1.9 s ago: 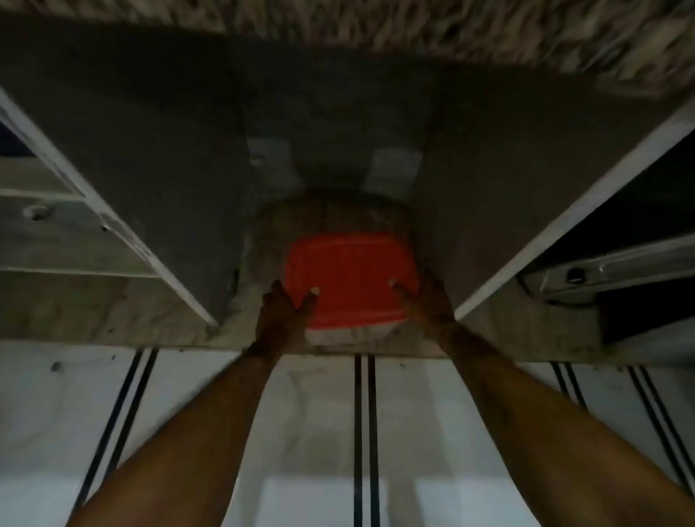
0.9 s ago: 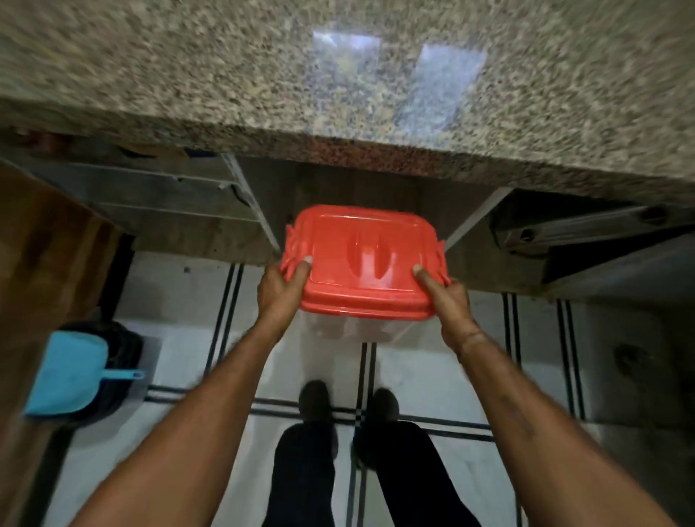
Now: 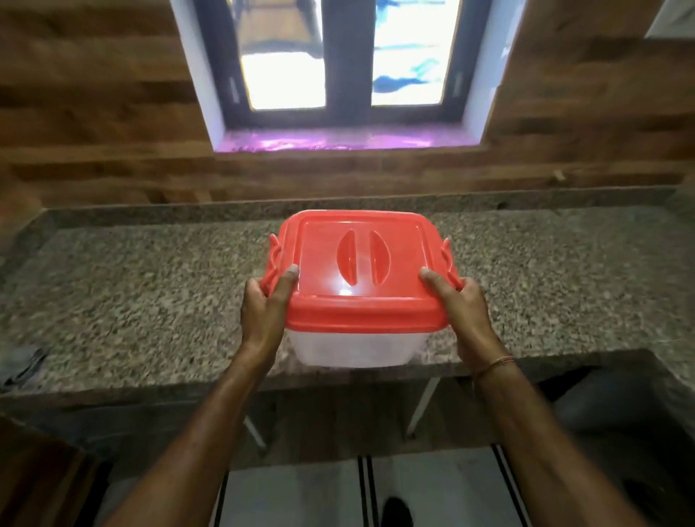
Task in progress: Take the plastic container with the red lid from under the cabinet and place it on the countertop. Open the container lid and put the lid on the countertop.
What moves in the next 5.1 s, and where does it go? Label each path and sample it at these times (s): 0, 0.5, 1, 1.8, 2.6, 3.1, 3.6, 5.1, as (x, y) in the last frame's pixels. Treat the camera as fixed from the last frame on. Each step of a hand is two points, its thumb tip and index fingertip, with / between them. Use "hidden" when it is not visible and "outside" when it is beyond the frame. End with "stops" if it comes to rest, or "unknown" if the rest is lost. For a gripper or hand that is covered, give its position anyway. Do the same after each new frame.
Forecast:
translucent plastic container: (358, 331) (388, 257) (380, 235) (380, 235) (380, 235) (380, 235) (380, 235) (369, 245)
red plastic lid: (362, 266) (383, 218) (382, 216) (378, 219) (377, 211) (379, 178) (472, 189) (489, 272)
left hand: (295, 265)/(282, 274) (332, 225)/(319, 242) (319, 209)/(323, 240) (341, 212)/(318, 211) (338, 205)/(309, 203) (342, 177)/(307, 179) (407, 166)/(392, 184) (437, 211)/(423, 229)
right hand: (422, 268)/(439, 273) (422, 222)/(436, 233) (421, 208)/(432, 213) (437, 203)/(428, 232) (433, 200)/(436, 211) (425, 179)/(445, 178) (513, 194)/(519, 193) (512, 273)/(525, 268)

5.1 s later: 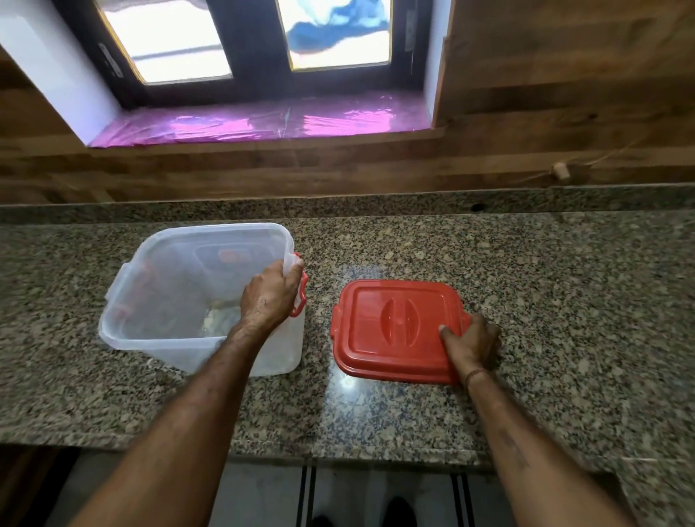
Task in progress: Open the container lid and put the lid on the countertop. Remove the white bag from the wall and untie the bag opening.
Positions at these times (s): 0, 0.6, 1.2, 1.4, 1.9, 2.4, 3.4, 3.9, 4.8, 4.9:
white plastic bag: hidden hidden outside outside outside outside outside outside (32, 337) (34, 337)
left hand: (298, 257)/(290, 275) (140, 268)/(133, 256) outside outside outside outside outside outside outside outside
right hand: (437, 330)/(462, 322) (248, 250)/(265, 238) outside outside outside outside outside outside (52, 268)/(57, 264) (52, 267)/(57, 265)

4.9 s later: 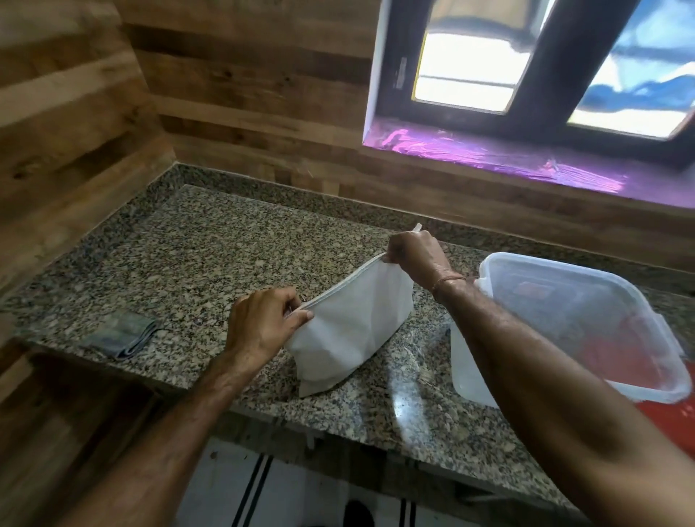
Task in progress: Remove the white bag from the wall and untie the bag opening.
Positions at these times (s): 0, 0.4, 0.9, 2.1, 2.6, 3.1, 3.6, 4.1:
white plastic bag: (353, 324) (347, 324) (352, 318) (361, 327) (362, 323) (369, 319) (363, 312) (364, 318)
left hand: (316, 309)/(296, 315) (277, 302)/(267, 306) (265, 282)/(270, 286) (362, 283)/(344, 286) (377, 272)/(358, 273) (367, 283)/(357, 281) (326, 333)/(310, 326) (294, 327)/(291, 327)
right hand: (386, 261)/(394, 261) (308, 309)/(309, 299) (281, 311)/(291, 322) (363, 263)/(372, 267) (390, 239)/(401, 242) (422, 223)/(430, 228) (400, 226)/(407, 240) (413, 225)/(419, 244)

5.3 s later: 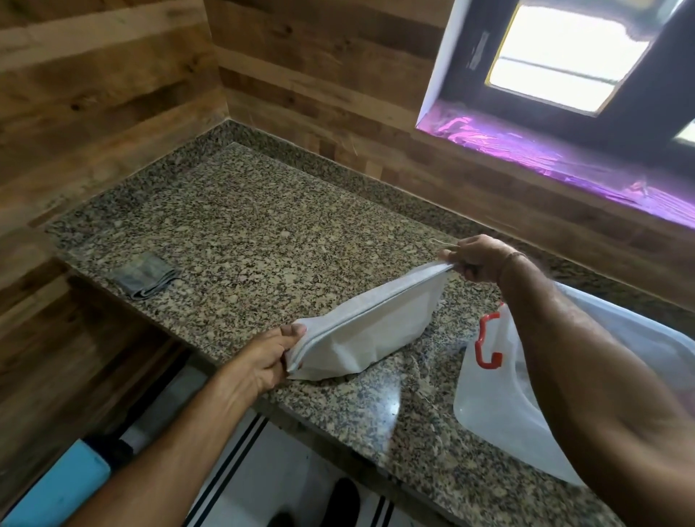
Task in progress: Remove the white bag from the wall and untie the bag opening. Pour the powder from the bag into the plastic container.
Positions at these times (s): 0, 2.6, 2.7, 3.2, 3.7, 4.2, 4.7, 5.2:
white plastic bag: (369, 324) (358, 289) (376, 263) (623, 252) (658, 325) (646, 345) (620, 344) (616, 368)
left hand: (304, 336)/(306, 334) (298, 247)/(335, 277) (311, 226)/(348, 252) (538, 238)/(562, 235) (582, 303)/(585, 303) (603, 338)/(595, 304) (612, 299)/(565, 293) (570, 317)/(548, 306)
right hand: (439, 259)/(448, 260) (417, 258)/(426, 267) (442, 236)/(450, 246) outside outside outside/(680, 319) outside/(654, 312) outside

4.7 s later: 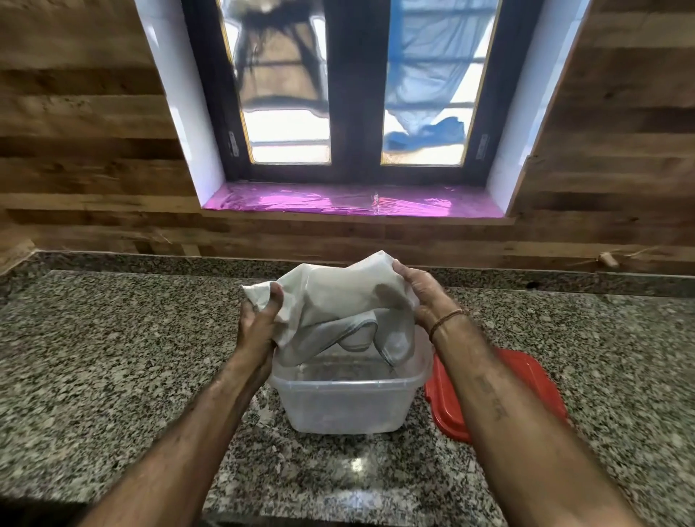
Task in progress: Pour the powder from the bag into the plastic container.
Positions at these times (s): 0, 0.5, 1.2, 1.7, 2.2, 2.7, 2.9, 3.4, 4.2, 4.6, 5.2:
white plastic bag: (341, 308) (343, 325) (345, 314) (345, 316) (339, 319) (345, 314) (349, 311) (355, 311) (351, 309) (352, 312) (349, 315)
left hand: (280, 280)/(278, 288) (288, 303)/(279, 301) (272, 291)/(267, 290) (275, 284)/(273, 285) (363, 276)/(347, 261) (387, 242)/(378, 251) (378, 229)/(373, 237) (379, 237)/(358, 228) (405, 331)/(388, 326) (417, 339)/(391, 318) (401, 344)/(385, 316)
right hand: (384, 264)/(387, 277) (399, 289)/(412, 282) (420, 272)/(413, 264) (417, 264)/(418, 266) (411, 252)/(408, 255) (412, 249)/(411, 245) (406, 273)/(404, 267) (408, 258)/(413, 264) (411, 265)/(421, 272) (411, 266)/(420, 277) (408, 269)/(414, 281)

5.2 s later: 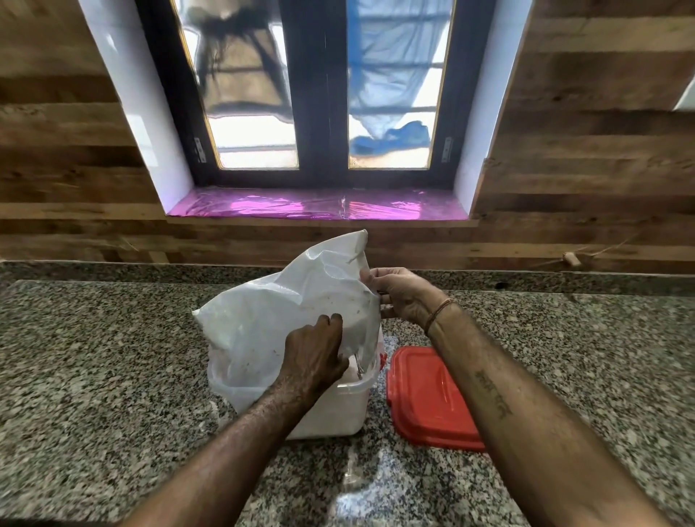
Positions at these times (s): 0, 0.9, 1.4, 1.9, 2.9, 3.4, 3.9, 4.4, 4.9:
white plastic bag: (295, 321) (306, 312) (306, 312) (304, 313) (297, 319) (295, 316) (297, 303) (295, 311) (296, 314)
left hand: (350, 348)/(335, 320) (335, 338)/(325, 343) (338, 347)/(327, 351) (342, 254)/(337, 248) (228, 276)/(226, 280) (231, 264)/(227, 254) (232, 303)/(231, 307) (228, 260)/(209, 242) (234, 254)/(236, 246)
right hand: (354, 274)/(360, 285) (377, 289)/(379, 284) (367, 262)/(374, 266) (365, 279)/(359, 267) (347, 255)/(353, 250) (292, 259)/(291, 260) (303, 246)/(300, 243) (260, 246)/(267, 243) (266, 253)/(269, 251)

